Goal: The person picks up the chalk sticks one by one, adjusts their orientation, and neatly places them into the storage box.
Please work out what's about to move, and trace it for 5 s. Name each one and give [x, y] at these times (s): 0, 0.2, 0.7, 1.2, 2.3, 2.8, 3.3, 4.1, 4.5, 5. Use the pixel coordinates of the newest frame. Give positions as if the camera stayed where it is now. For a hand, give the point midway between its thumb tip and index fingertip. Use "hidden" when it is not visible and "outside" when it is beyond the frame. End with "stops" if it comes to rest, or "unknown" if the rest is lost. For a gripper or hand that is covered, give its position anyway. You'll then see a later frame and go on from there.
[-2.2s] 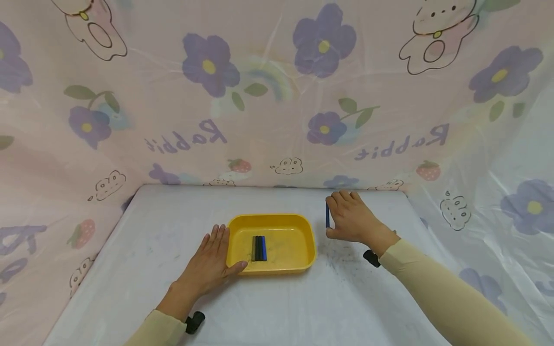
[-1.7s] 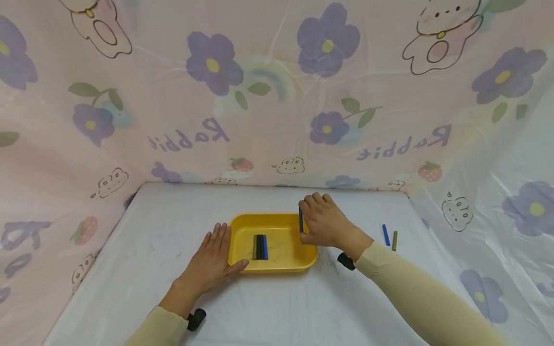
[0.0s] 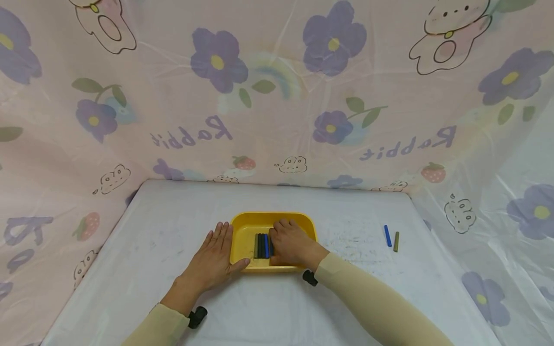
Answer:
bright blue chalk stick: [388, 235] [388, 235] [388, 235] [388, 235] [390, 234] [389, 233] [389, 232] [370, 222] [353, 216] [333, 213]
right hand: [274, 250] [273, 250] [273, 248] [326, 219] [394, 234] [392, 235] [393, 234] [375, 225] [358, 220] [337, 217]

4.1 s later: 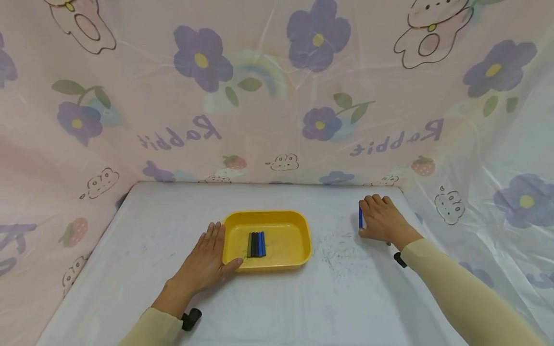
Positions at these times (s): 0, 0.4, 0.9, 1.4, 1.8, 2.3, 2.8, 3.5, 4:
bright blue chalk stick: [361, 217] [344, 212] [323, 210] [300, 216] [284, 227] [275, 238] [270, 243] stops
right hand: [367, 220] [350, 216] [329, 214] [305, 220] [289, 230] [278, 241] [273, 247] stops

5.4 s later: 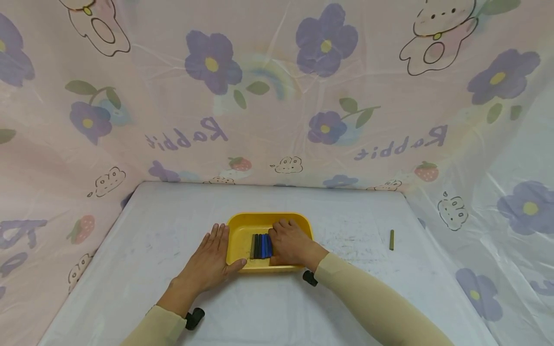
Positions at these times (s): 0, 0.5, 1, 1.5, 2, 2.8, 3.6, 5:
olive green chalk stick: [391, 239] [391, 239] [391, 239] [391, 239] [391, 239] [393, 238] [386, 233] [310, 218]
right hand: [272, 250] [279, 244] [324, 225] [372, 227] [401, 239] [400, 241] [391, 236] [316, 222]

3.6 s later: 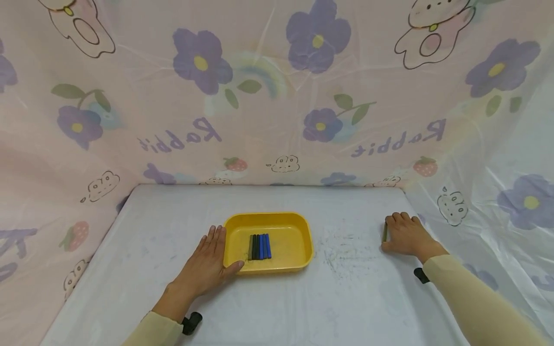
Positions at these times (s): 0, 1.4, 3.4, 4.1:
olive green chalk stick: [385, 232] [306, 218] [271, 245] hidden
right hand: [390, 234] [313, 222] [274, 251] unknown

